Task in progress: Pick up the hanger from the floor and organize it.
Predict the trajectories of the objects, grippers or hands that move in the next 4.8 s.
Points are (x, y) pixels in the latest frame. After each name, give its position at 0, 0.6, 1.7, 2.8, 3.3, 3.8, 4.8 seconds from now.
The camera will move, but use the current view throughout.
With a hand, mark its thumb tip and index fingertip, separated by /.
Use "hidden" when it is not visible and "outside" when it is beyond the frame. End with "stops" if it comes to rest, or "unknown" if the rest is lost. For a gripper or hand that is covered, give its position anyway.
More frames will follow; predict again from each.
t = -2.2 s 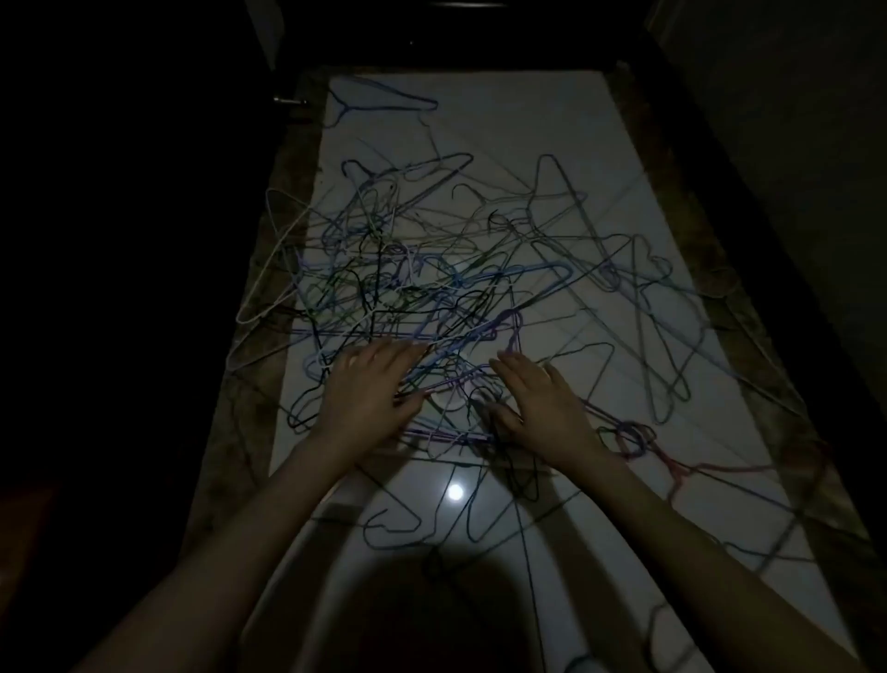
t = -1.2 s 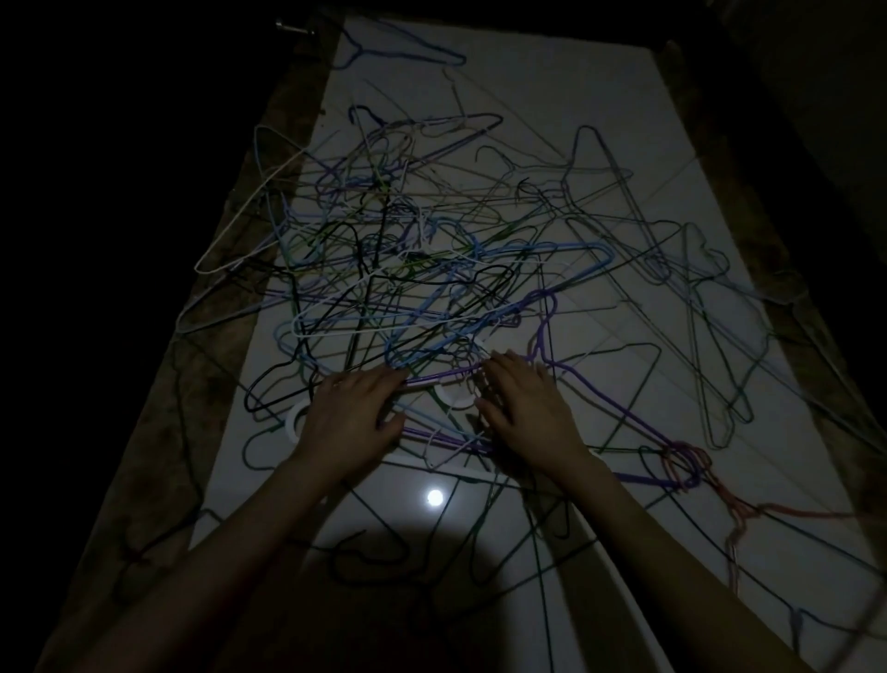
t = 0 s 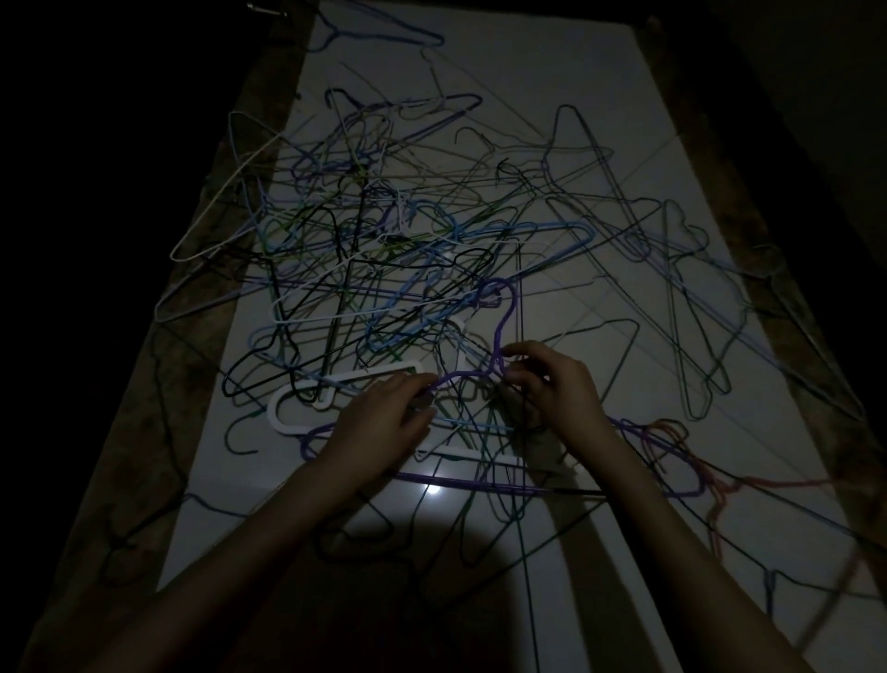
purple hanger: (492, 432) (466, 383) (382, 349) (307, 394) (337, 408) (299, 381) (350, 410)
black wire hanger: hidden hidden (459, 388) (468, 378) (458, 318) (492, 332) (398, 387)
left hand: (435, 401)/(439, 367) (406, 290)/(417, 287) (392, 300)/(380, 276) (318, 303)/(322, 276) (336, 305)/(351, 294) (315, 292)/(326, 266) (411, 346)/(439, 311)
right hand: (515, 368)/(499, 354) (504, 299)/(493, 289) (466, 355)/(459, 349) (474, 352)/(467, 358) (446, 314)/(448, 328) (512, 269)/(507, 283) (443, 302)/(436, 303)

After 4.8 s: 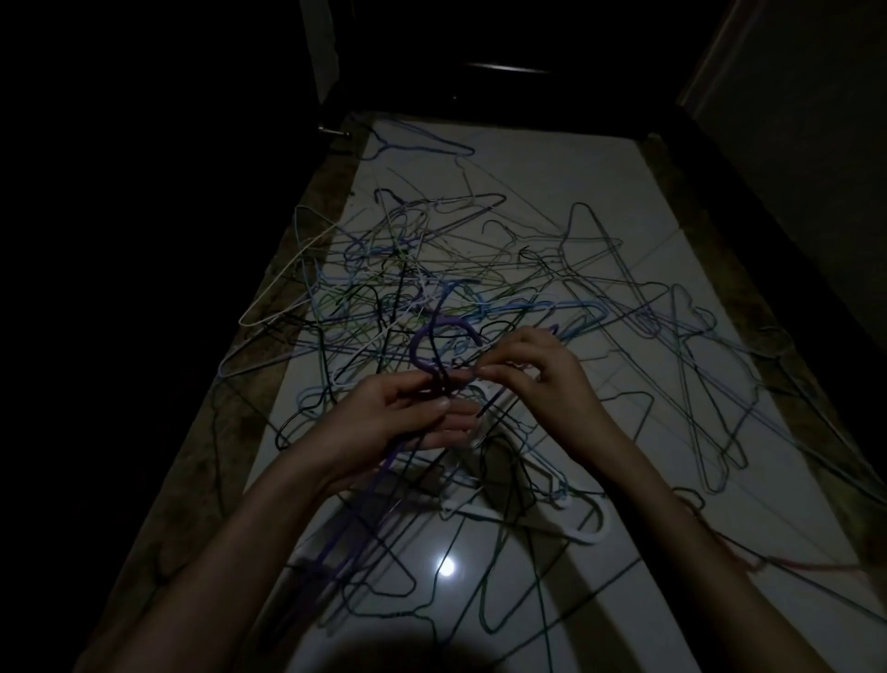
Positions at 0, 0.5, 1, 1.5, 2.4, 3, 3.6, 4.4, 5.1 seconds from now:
purple hanger: (392, 458) (372, 452) (374, 449) (365, 447) (374, 429) (368, 445) (371, 443) (385, 433) (391, 422)
black wire hanger: (437, 437) (379, 456) (381, 452) (372, 450) (379, 433) (373, 446) (375, 443) (392, 434) (397, 423)
white wire hanger: hidden hidden hidden hidden hidden (479, 403) (471, 411) (514, 394) (586, 359)
pale blue hanger: (456, 449) (456, 449) (468, 445) (486, 431) (501, 449) (451, 544) stops
left hand: (447, 404)/(471, 376) (413, 401)/(423, 378) (405, 395)/(412, 380) (388, 386)/(395, 372) (397, 368)/(403, 354) (396, 384)/(402, 368) (397, 385)/(403, 373) (403, 367)/(411, 357) (409, 362)/(414, 349)
right hand: (474, 368)/(469, 368) (492, 428)/(496, 417) (519, 429)/(517, 412) (578, 432)/(567, 405) (548, 428)/(544, 431) (496, 406)/(494, 394) (504, 403)/(506, 398) (558, 372)/(551, 367) (597, 328)/(589, 322)

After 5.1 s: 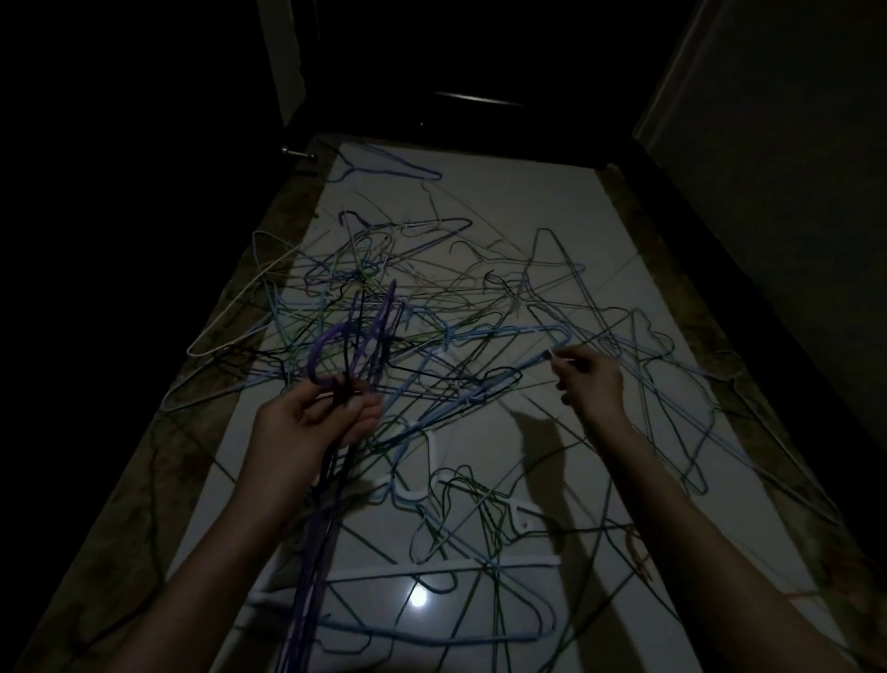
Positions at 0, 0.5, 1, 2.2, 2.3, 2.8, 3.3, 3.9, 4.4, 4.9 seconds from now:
purple hanger: (340, 465) (341, 479) (368, 489) (314, 484) (309, 476) (310, 481) (307, 464) (330, 473) (350, 485) (340, 489)
black wire hanger: (345, 468) (346, 478) (371, 489) (316, 484) (312, 476) (313, 480) (311, 464) (334, 472) (354, 484) (344, 489)
white wire hanger: (547, 389) (475, 401) (397, 466) (334, 476) (331, 467) (332, 471) (328, 455) (350, 463) (372, 482) (358, 487)
black wire hanger: (427, 384) (427, 384) (427, 384) (427, 384) (382, 388) (388, 398) (347, 377) (296, 415) (269, 519) (276, 560)
left hand: (360, 399)/(367, 385) (357, 409)/(361, 398) (377, 408)/(377, 385) (341, 400)/(337, 386) (332, 397)/(324, 383) (330, 397)/(321, 391) (322, 380)/(322, 359) (334, 384)/(329, 365) (349, 395)/(337, 374) (351, 404)/(346, 387)
right hand: (558, 357)/(550, 351) (472, 386)/(464, 378) (392, 482)/(397, 477) (437, 394)/(430, 385) (433, 386)/(430, 367) (445, 385)/(440, 386) (433, 362)/(428, 363) (428, 380)/(423, 381) (370, 455)/(371, 451) (417, 463)/(407, 464)

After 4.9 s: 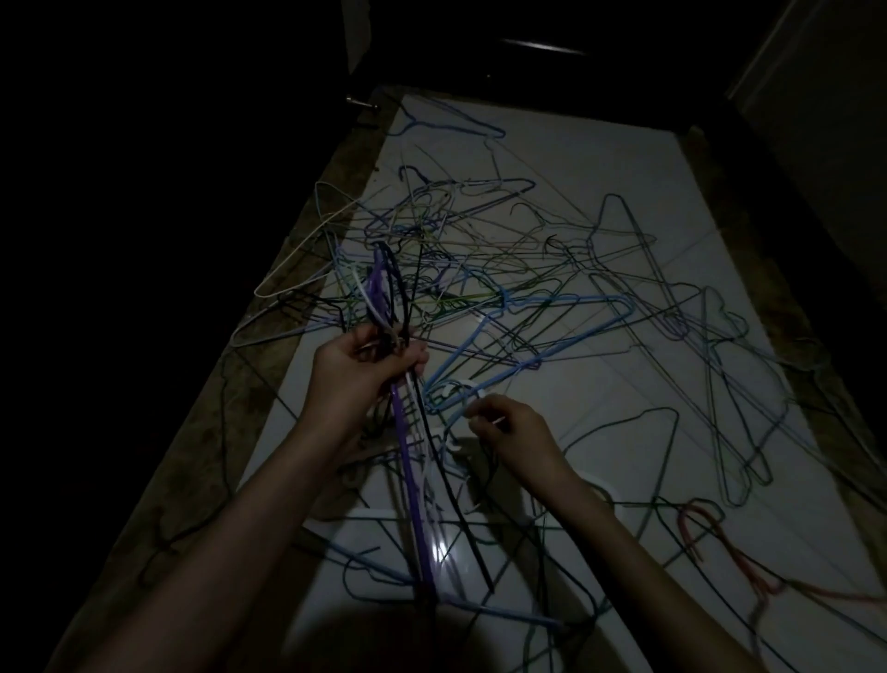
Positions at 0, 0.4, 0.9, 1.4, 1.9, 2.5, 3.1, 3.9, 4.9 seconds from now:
purple hanger: (403, 430) (387, 440) (374, 439) (383, 433) (371, 437) (359, 431) (422, 453) (444, 374) outside
black wire hanger: (407, 430) (392, 440) (379, 439) (387, 433) (375, 437) (365, 431) (428, 453) (449, 376) outside
white wire hanger: (420, 430) (408, 440) (396, 439) (405, 434) (393, 437) (383, 431) (446, 445) (462, 362) outside
black wire hanger: (434, 444) (420, 455) (408, 447) (418, 449) (405, 449) (394, 446) (454, 457) (462, 377) hidden
pale blue hanger: (446, 541) (445, 544) (483, 459) (515, 421) (491, 457) (542, 387) (472, 431) (468, 363) outside
left hand: (418, 350)/(414, 332) (408, 354)/(401, 336) (391, 347)/(385, 328) (397, 351)/(389, 331) (388, 341)/(384, 326) (378, 335)/(371, 316) (427, 362)/(420, 339) (410, 317)/(418, 282) outside
right hand: (473, 417)/(463, 417) (456, 462)/(471, 464) (519, 401)/(517, 409) (537, 366)/(528, 378) (510, 388)/(505, 406) (568, 338)/(556, 350) (454, 380)/(449, 393) (458, 384)/(449, 335) outside

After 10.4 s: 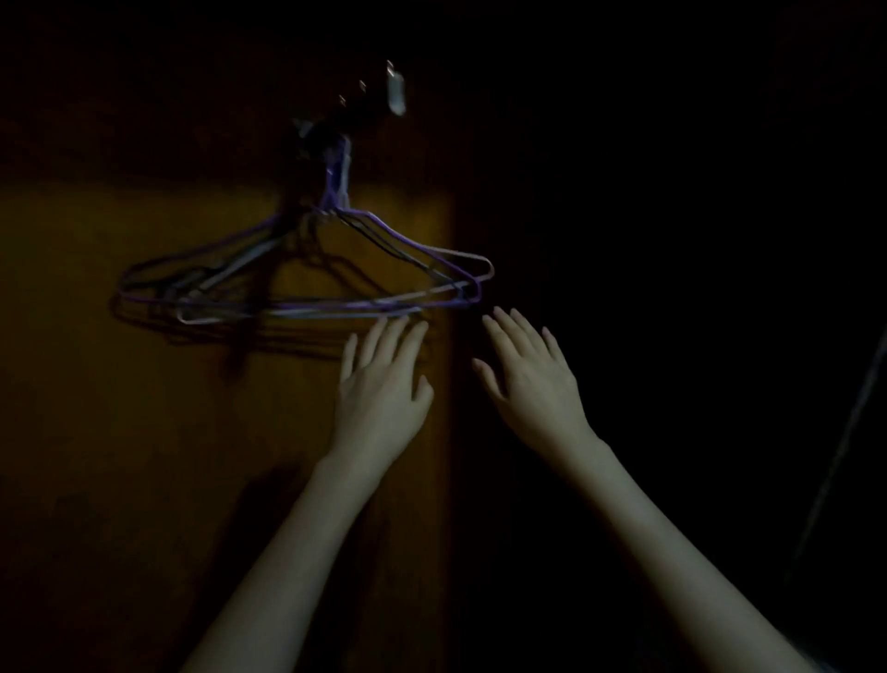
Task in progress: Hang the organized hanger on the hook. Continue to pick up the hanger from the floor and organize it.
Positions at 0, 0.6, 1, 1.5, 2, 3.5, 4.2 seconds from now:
left hand: (425, 367)/(421, 308) outside/(731, 592) outside outside outside outside outside
right hand: (473, 359)/(486, 311) outside/(805, 644) outside outside outside outside outside

